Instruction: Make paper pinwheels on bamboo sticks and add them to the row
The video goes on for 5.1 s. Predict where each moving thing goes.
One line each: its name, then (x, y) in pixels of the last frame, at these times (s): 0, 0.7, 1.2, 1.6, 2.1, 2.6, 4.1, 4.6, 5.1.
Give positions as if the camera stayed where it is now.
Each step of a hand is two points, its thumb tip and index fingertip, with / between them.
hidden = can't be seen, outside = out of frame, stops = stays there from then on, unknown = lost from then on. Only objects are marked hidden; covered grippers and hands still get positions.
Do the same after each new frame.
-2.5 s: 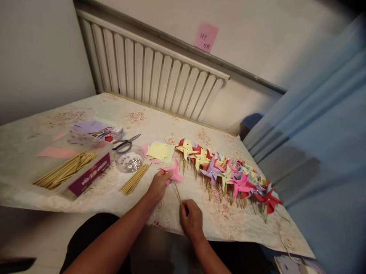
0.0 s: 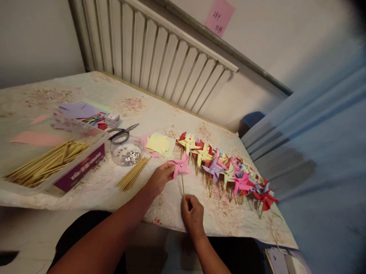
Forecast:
light pink paper pinwheel on a bamboo stick: (181, 168) (181, 168) (182, 167) (186, 166) (185, 167) (180, 163) hidden (176, 159) hidden
left hand: (177, 166)/(176, 169) (177, 166)/(177, 169) (176, 167)/(177, 166) (175, 169)/(172, 166) (175, 174)/(172, 172) (184, 186)/(181, 185) unknown
right hand: (185, 200)/(182, 202) (185, 200)/(182, 201) (186, 199)/(183, 200) (192, 197)/(190, 199) (192, 199)/(189, 200) (183, 197)/(181, 200) (136, 178)/(134, 180) (133, 179)/(131, 182) (177, 186)/(171, 181)

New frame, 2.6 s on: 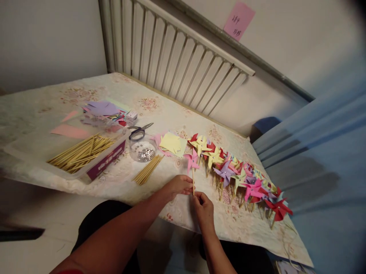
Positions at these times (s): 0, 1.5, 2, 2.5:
right hand: (194, 196)/(192, 198) (151, 173)/(149, 175) (149, 174)/(147, 176) (191, 184)/(185, 179)

